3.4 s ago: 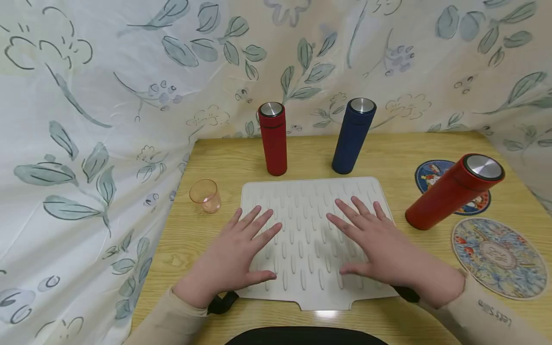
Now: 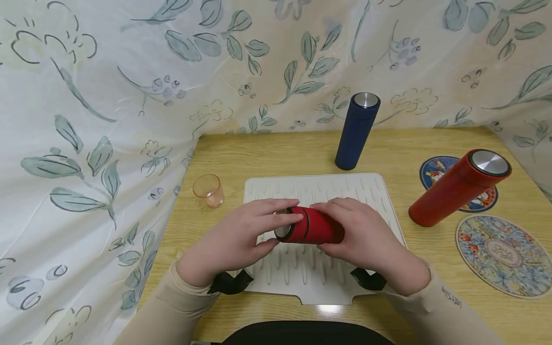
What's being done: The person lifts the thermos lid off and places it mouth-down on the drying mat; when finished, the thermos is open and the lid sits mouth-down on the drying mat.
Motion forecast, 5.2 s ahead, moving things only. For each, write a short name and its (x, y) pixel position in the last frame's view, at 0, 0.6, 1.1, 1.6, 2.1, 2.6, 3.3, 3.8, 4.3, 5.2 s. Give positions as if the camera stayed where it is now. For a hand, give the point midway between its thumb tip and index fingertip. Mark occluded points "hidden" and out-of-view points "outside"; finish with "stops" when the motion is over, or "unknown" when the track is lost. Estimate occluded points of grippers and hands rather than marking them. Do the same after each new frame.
dark red thermos body: (326, 227) (326, 230) (324, 232) (325, 233) (326, 235) (325, 235) (323, 230) (332, 195) (310, 148) (293, 144)
dark red steel-topped lid: (292, 224) (291, 227) (287, 230) (291, 232) (290, 233) (290, 234) (277, 231) (263, 223) (266, 228) (267, 228)
left hand: (290, 231) (294, 229) (293, 233) (290, 236) (290, 229) (292, 242) (281, 235) (269, 225) (271, 226) (271, 229)
right hand: (317, 229) (317, 233) (315, 235) (318, 234) (318, 236) (318, 236) (319, 232) (332, 188) (318, 142) (299, 133)

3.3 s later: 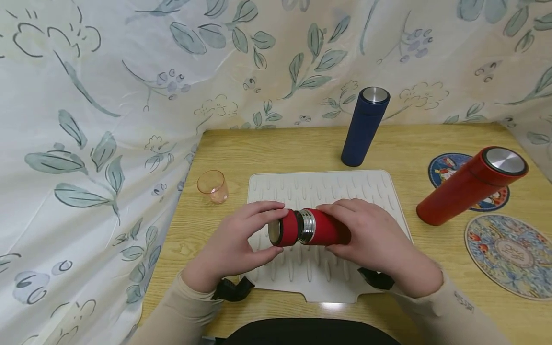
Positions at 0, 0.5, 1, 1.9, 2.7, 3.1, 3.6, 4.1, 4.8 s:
dark red thermos body: (329, 228) (339, 192) (316, 144) (298, 139) stops
dark red steel-topped lid: (283, 229) (268, 219) (270, 224) (271, 224) (266, 229) stops
blue thermos body: (362, 133) (362, 133) (362, 133) (362, 133) (362, 133) (363, 134) (361, 141) (359, 149) (342, 211)
blue steel-topped lid: (373, 99) (373, 99) (373, 99) (373, 99) (373, 99) (374, 99) (376, 103) (375, 102) (321, 187)
left hand: (286, 232) (274, 221) (276, 223) (276, 226) (258, 229) (253, 230) (247, 233) (252, 234) (276, 220)
right hand: (325, 230) (339, 186) (325, 138) (305, 128) (375, 125) (369, 128) (368, 134) (367, 142) (342, 209)

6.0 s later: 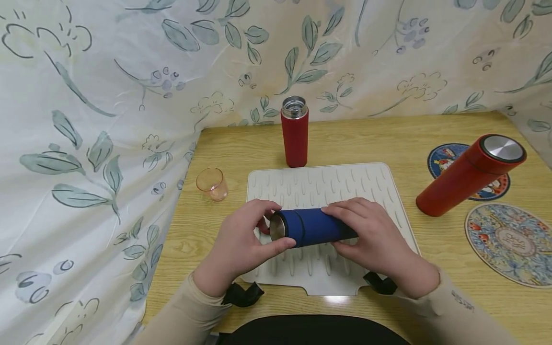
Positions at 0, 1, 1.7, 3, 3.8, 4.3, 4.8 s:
blue thermos body: (325, 226) (320, 228) (324, 225) (343, 209) (384, 168) (386, 128) (371, 130)
blue steel-topped lid: (286, 227) (280, 228) (286, 226) (284, 223) (330, 228) (341, 230) (341, 229)
left hand: (290, 227) (288, 223) (288, 233) (289, 220) (337, 230) (347, 231) (346, 233)
right hand: (330, 229) (325, 231) (329, 228) (354, 214) (390, 168) (390, 129) (377, 131)

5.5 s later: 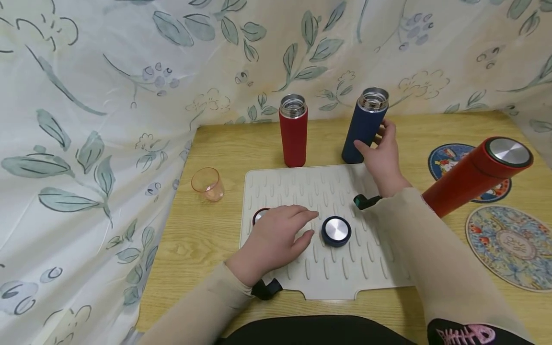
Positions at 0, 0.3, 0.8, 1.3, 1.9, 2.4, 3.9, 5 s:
large bright red thermos body: (462, 185) (462, 185) (462, 185) (462, 185) (461, 185) (450, 191) (332, 241) (334, 246)
bright red steel-topped lid: (505, 155) (505, 155) (505, 155) (505, 155) (506, 155) (484, 155) (294, 242) (287, 247)
left hand: (317, 225) (304, 224) (274, 235) (258, 240) (257, 242) (260, 242) (303, 251) (301, 246)
right hand: (371, 129) (373, 145) (434, 175) (501, 187) (478, 180) (460, 182) (330, 243) (331, 246)

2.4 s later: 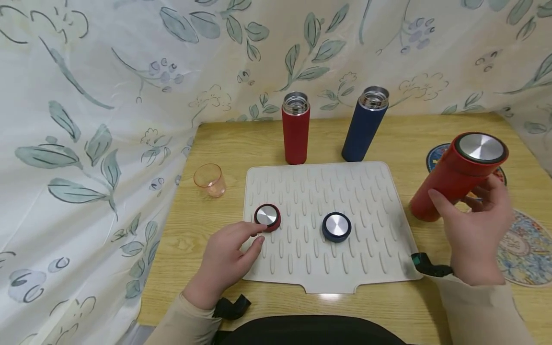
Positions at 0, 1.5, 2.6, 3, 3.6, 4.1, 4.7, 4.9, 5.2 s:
large bright red thermos body: (447, 186) (335, 233) (338, 237) (338, 229) (333, 233) (334, 229) stops
bright red steel-topped lid: (479, 152) (300, 234) (294, 237) (302, 231) (292, 234) (297, 232) stops
left hand: (265, 235) (307, 243) (306, 238) (303, 239) (301, 233) (305, 242) (303, 241) (296, 237) (295, 233)
right hand: (456, 178) (332, 236) (334, 238) (337, 231) stops

